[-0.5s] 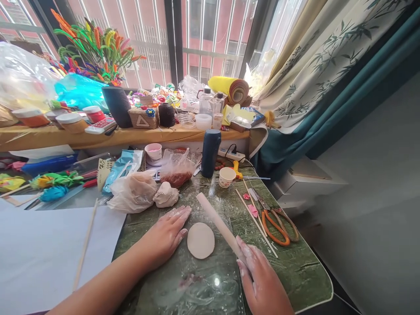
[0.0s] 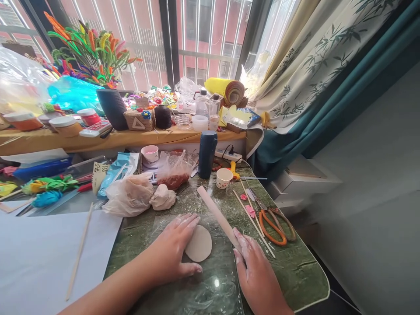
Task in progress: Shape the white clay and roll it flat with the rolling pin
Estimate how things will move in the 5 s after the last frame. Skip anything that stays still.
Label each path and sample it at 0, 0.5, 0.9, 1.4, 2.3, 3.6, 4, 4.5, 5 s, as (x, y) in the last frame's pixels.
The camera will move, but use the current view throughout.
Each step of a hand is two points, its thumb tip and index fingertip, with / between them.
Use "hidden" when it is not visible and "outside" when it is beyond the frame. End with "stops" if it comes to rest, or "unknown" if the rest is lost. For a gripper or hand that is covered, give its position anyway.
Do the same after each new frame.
flat white clay disc: (199, 243) (201, 243) (202, 244) (207, 245) (206, 248) (205, 253) (203, 249) (204, 255) (197, 261)
left hand: (195, 270)/(200, 220) (201, 264)/(205, 225) (203, 261)/(208, 225) (210, 259)/(215, 229) (206, 262)/(218, 244) (203, 268)/(215, 243) (205, 260)/(206, 229) (202, 268)/(210, 244) (193, 276)/(200, 233)

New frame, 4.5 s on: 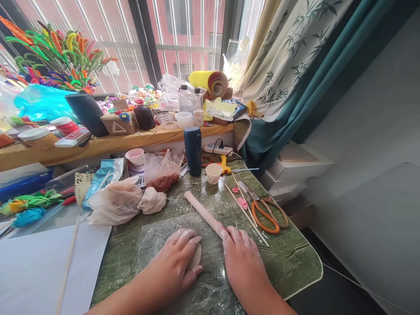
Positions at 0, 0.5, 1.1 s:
wooden rolling pin: (209, 218) (210, 218) (228, 220)
flat white clay disc: (196, 255) (188, 261) (197, 256)
left hand: (196, 268)/(202, 243) (187, 276)/(191, 233) (199, 265)/(201, 246)
right hand: (231, 244)/(220, 230) (231, 241)/(222, 230) (214, 265)/(205, 242)

